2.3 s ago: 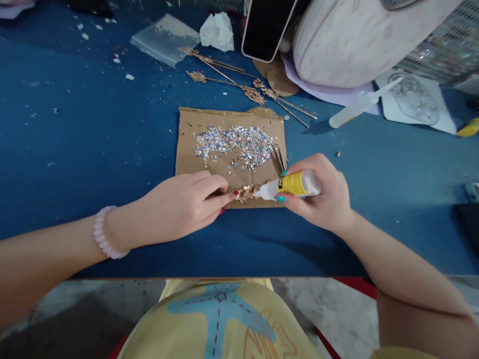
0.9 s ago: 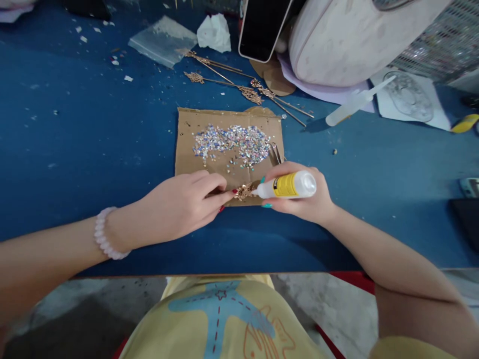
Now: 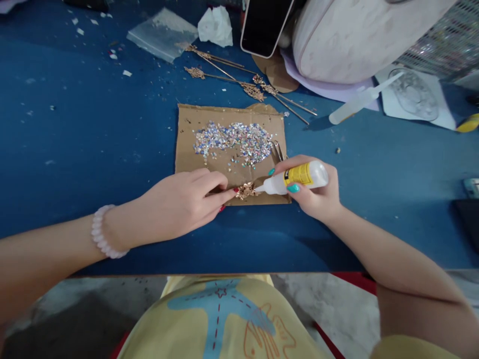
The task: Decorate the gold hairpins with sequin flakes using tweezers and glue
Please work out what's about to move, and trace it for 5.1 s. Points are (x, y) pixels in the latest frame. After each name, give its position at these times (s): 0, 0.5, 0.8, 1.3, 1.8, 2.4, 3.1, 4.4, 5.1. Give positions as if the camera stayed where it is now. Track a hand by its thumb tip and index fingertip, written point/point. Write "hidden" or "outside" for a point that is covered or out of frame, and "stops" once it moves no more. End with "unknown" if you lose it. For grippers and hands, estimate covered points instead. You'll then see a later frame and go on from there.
right hand: (284, 187)/(276, 176) (291, 181)/(276, 173) (291, 182)/(276, 174) (290, 182)/(276, 175) (286, 183)/(274, 177) (276, 190)/(271, 182) (274, 186)/(288, 185) stops

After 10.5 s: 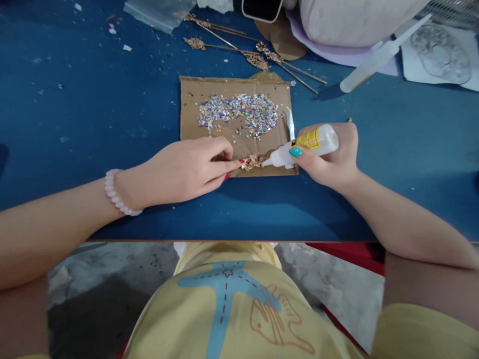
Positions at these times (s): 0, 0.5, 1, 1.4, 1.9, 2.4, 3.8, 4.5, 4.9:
glue bottle with yellow label: (305, 145) (306, 143) (307, 147) (309, 144) (310, 143) (307, 143) (310, 138) (309, 138) (311, 133)
right hand: (285, 150)/(307, 157) (284, 150)/(304, 157) (285, 153)/(307, 160) (291, 150)/(309, 157) (287, 151)/(311, 154) (286, 150)/(312, 153) (285, 144)/(315, 153) (285, 144)/(315, 154) (298, 134)/(311, 148)

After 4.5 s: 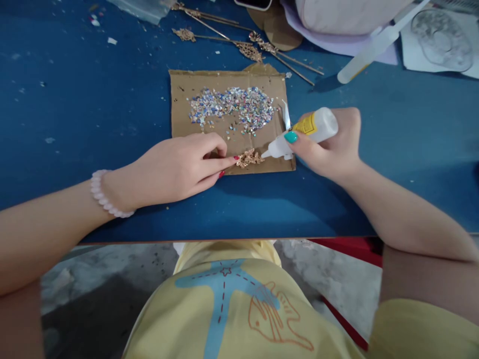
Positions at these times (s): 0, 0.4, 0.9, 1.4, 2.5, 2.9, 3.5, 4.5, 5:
glue bottle with yellow label: (304, 132) (307, 126) (306, 127) (303, 128) hidden hidden (325, 125) (414, 145) (417, 172)
gold hairpin with ornate head: (248, 158) (248, 158) (248, 158) (248, 159) (248, 159) (247, 158) (247, 160) (261, 150) (268, 157)
left hand: (221, 174)/(234, 160) (223, 173)/(233, 162) (222, 174)/(234, 165) (221, 175)/(231, 164) (222, 171)/(231, 161) (224, 169)/(231, 159) (216, 165)/(210, 166) (221, 170)/(240, 159) (224, 177)/(242, 169)
right hand: (280, 138)/(311, 148) (292, 128)/(307, 142) (289, 128)/(308, 143) (287, 130)/(308, 144) unknown

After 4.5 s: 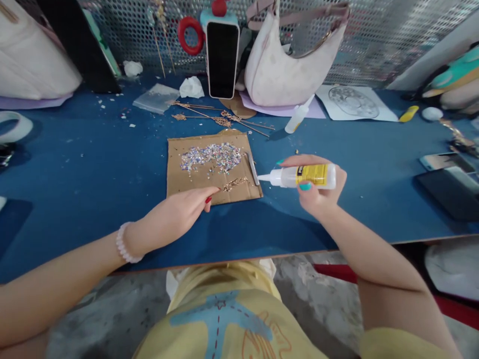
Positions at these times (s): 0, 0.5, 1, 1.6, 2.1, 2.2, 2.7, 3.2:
glue bottle with yellow label: (302, 177) (298, 192) (291, 198) (285, 211) (288, 208) (285, 209) (292, 207) (292, 207)
right hand: (295, 185)/(284, 171) (279, 203)/(277, 177) (272, 214)/(270, 182) (270, 231)/(264, 194) (266, 222)/(267, 190) (263, 223)/(265, 192) (273, 218)/(269, 182) (277, 223)/(273, 184)

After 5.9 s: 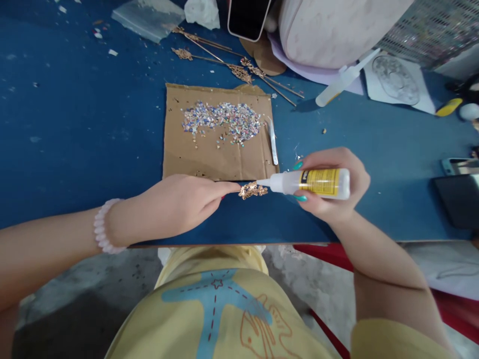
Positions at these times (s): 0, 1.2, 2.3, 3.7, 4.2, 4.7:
right hand: (288, 194)/(299, 171) (286, 195)/(288, 180) (287, 194)/(289, 177) unknown

